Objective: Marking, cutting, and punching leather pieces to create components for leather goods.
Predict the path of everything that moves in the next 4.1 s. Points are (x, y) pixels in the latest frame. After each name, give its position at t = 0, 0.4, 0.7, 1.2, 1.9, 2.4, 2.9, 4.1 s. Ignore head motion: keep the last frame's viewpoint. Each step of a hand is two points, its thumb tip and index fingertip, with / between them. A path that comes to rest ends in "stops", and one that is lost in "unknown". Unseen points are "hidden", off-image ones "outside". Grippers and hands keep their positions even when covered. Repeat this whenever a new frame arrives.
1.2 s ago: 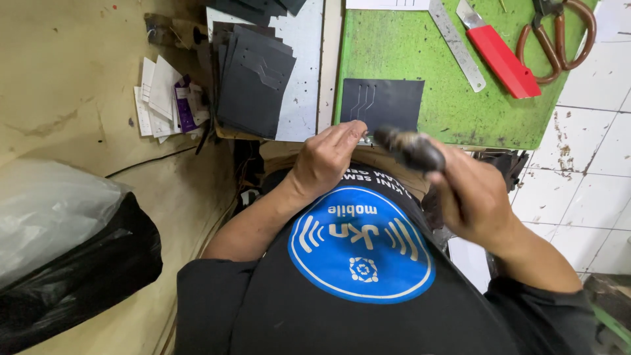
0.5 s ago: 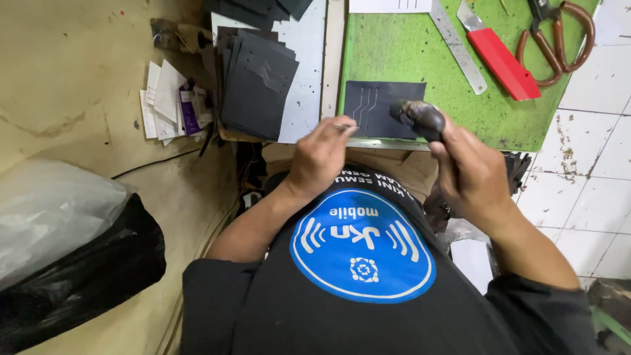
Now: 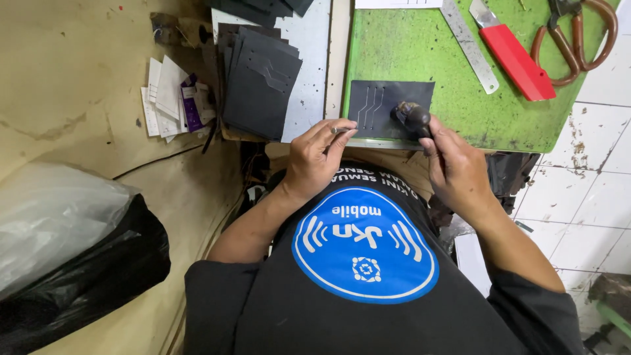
dark-handled hammer: (419, 125) (418, 125) (419, 124) (417, 125) (419, 198) (461, 67) (476, 83) (476, 83)
thin metal punch: (340, 130) (341, 131) (341, 130) (353, 135) (361, 140) (309, 122) (348, 147) (354, 67)
black leather piece with marked lines: (389, 108) (389, 108) (389, 108) (389, 108) (389, 108) (389, 108) (383, 114) (355, 106)
red utility knife: (513, 55) (513, 55) (513, 55) (513, 55) (513, 55) (513, 55) (513, 55) (491, 33)
left hand: (351, 133)/(355, 127) (352, 132)/(357, 127) (352, 130)/(357, 126) (353, 133)/(361, 128) (357, 134)/(364, 129) (326, 135)/(327, 128) (358, 159)/(358, 152) (358, 93)/(340, 75)
right hand: (420, 139)/(421, 118) (423, 139)/(421, 115) (422, 139)/(422, 113) (422, 137)/(422, 113) (427, 196)/(417, 158) (460, 86)/(471, 56) (382, 111)/(400, 82) (516, 7)/outside

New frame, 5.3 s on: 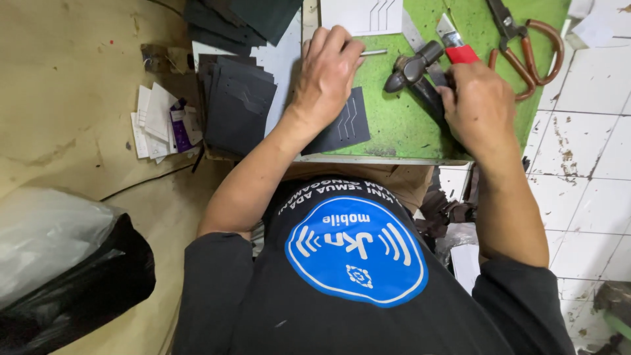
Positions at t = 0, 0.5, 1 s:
steel ruler: (426, 54) (426, 59) (433, 82)
left hand: (359, 62)/(358, 50) (331, 114)/(315, 96) (321, 106)/(323, 99)
right hand: (441, 89)/(456, 80) (442, 96)/(453, 90) (467, 108)/(470, 118)

